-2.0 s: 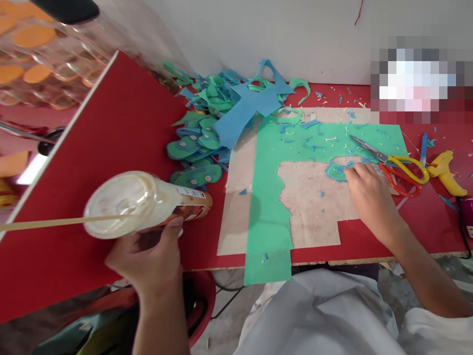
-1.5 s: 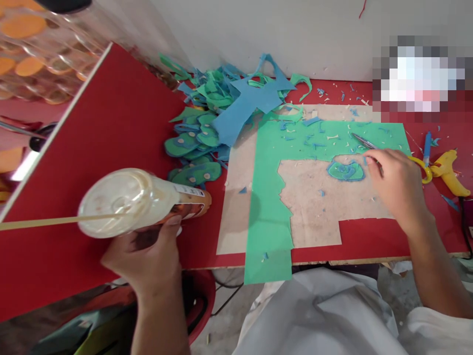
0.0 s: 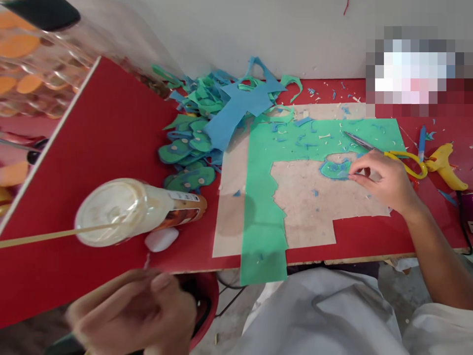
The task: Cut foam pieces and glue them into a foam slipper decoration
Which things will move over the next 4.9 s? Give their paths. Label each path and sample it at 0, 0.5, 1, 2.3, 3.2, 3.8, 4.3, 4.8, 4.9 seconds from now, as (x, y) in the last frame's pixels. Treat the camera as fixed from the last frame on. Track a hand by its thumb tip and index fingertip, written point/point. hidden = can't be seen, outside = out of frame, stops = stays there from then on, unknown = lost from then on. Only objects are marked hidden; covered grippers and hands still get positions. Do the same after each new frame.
scissors with yellow and orange handles: (382, 155) (382, 155) (381, 159) (357, 146) (352, 156) stops
small blue foam piece: (347, 175) (328, 194) (324, 158) (322, 84) (345, 108) (346, 105) (344, 105) (347, 99) (345, 98)
left hand: (182, 260)/(160, 283) (333, 199)/(326, 197) (330, 159)/(319, 159) (328, 79)/(318, 95) (353, 101)/(334, 110) (358, 100)/(338, 112) (336, 111)/(332, 103) (350, 108)/(335, 116) (347, 105)/(333, 117)
right hand: (349, 172)/(351, 179) (329, 186)/(329, 194) (397, 175)/(396, 163) (358, 174)/(346, 170) (347, 184)/(338, 180) (347, 185)/(341, 180) (343, 186)/(341, 182) (354, 193)/(343, 182) (354, 193)/(343, 183)

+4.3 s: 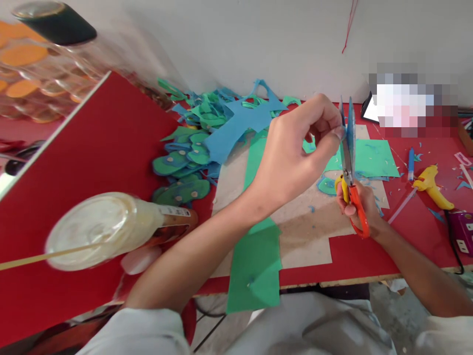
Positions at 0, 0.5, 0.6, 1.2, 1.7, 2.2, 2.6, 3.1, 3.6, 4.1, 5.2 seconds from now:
scissors with yellow and orange handles: (349, 177) (350, 177) (348, 176) (349, 177) (348, 178) (346, 179) (360, 167) (363, 167) (350, 175) stops
small blue foam piece: (343, 133) (345, 129) (344, 128) (342, 128) (331, 122) (325, 116) (321, 120) (338, 119) (343, 129) (342, 126) (348, 132)
left hand: (335, 136)/(333, 132) (347, 135)/(334, 142) (345, 133)/(333, 143) (342, 126)/(329, 140) (346, 112)/(326, 131) (353, 102)/(318, 122) (344, 116)/(316, 128) (342, 125)/(331, 119) (347, 126)/(334, 131) (348, 128)/(340, 133) (347, 132)/(342, 143)
right hand: (340, 204)/(337, 198) (351, 212)/(339, 199) (351, 212)/(339, 199) (346, 207)/(340, 200) (343, 206)/(341, 201) (342, 205)/(343, 202) (357, 192)/(348, 193) (366, 196)/(347, 193) (344, 201)/(336, 195) (348, 199)/(337, 194) (344, 204)/(335, 197)

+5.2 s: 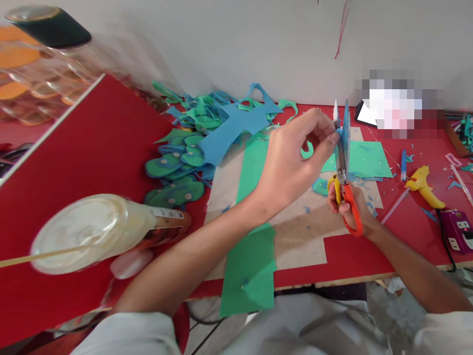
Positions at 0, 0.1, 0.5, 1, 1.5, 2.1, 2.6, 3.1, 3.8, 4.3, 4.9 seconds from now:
scissors with yellow and orange handles: (342, 177) (342, 177) (342, 177) (343, 177) (341, 177) (341, 178) (352, 161) (344, 163) stops
small blue foam piece: (338, 133) (338, 133) (336, 132) (336, 130) (333, 129) (318, 126) (323, 136) (328, 170) hidden hidden hidden
left hand: (338, 133)/(333, 144) (337, 134)/(333, 144) (339, 130)/(330, 141) (343, 133)/(329, 144) (335, 127)/(325, 139) (328, 119)/(320, 131) (329, 135)/(330, 142) (333, 170)/(332, 173) (310, 188)/(324, 185) stops
right hand: (337, 204)/(330, 198) (337, 202)/(331, 198) (334, 200)/(333, 198) (337, 200)/(332, 198) (335, 202)/(333, 200) (334, 203)/(334, 201) (338, 174)/(354, 170) (358, 166)/(353, 163) (330, 181)/(327, 185) (350, 164)/(348, 168) (442, 138)/(433, 148)

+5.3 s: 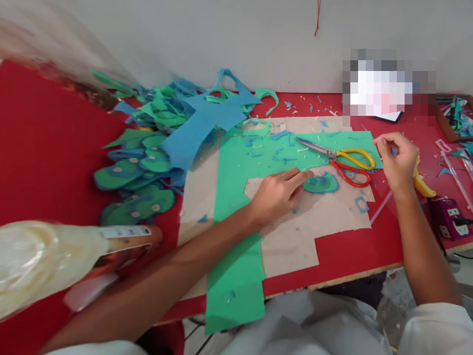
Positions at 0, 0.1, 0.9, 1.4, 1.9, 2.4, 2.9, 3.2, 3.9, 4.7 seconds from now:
yellow hot glue gun: (420, 180) (420, 180) (420, 180) (420, 180) (420, 180) (413, 172) (420, 170) (445, 176) (356, 193) (358, 195)
left hand: (298, 182)/(312, 177) (301, 184)/(312, 179) (305, 186)/(314, 183) (302, 186)/(312, 184) (304, 183)/(312, 180) (306, 180)/(312, 175) (308, 181)/(314, 177) (300, 183)/(312, 180) (305, 188)/(315, 183) (299, 185)/(311, 179)
right hand: (380, 138)/(375, 145) (381, 138)/(377, 141) (399, 140)/(391, 150) outside (469, 180)/(460, 186) (416, 182)/(419, 171) (418, 182)/(423, 170) (423, 180)/(423, 179) (352, 202)/(346, 203) (355, 205)/(350, 208)

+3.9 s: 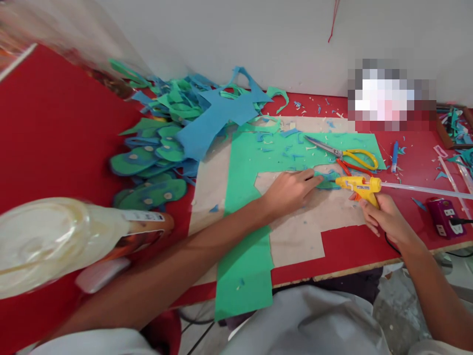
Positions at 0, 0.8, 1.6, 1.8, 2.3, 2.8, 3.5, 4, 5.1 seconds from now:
yellow hot glue gun: (364, 187) (365, 190) (355, 189) (354, 190) (358, 192) (374, 190) (411, 183) stops
left hand: (310, 185)/(319, 180) (305, 182)/(316, 177) (304, 183)/(314, 183) (305, 183)/(315, 183) (305, 183)/(314, 182) (305, 180)/(315, 179) (313, 172)/(317, 173) (317, 178)/(328, 174) (311, 189)/(319, 186)
right hand: (357, 198)/(349, 200) (359, 201)/(353, 205) (347, 199)/(350, 209) (345, 199)/(354, 213) (349, 200)/(364, 220) (365, 199)/(364, 209) (421, 189)/(422, 184) (327, 176)/(327, 176) (328, 184)/(334, 188)

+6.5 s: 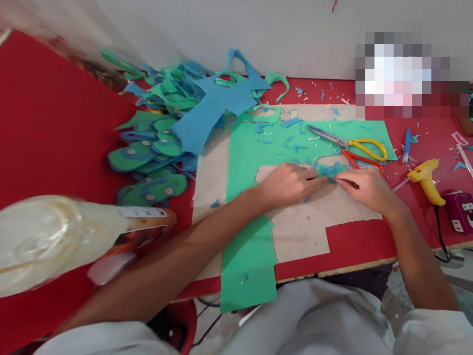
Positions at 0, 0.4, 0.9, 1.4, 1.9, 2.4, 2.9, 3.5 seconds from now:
left hand: (313, 184)/(324, 180) (314, 182)/(326, 178) (311, 170)/(320, 164) (306, 167)/(316, 163) (308, 170)/(311, 172) (306, 165)/(316, 160) (306, 167)/(315, 166) (312, 139)/(317, 137)
right hand: (336, 180)/(332, 184) (339, 177)/(337, 186) (345, 165)/(337, 168) (354, 157)/(346, 159) (345, 143)/(333, 127) (328, 150)/(322, 134) (330, 150)/(322, 134) (351, 139)/(338, 130)

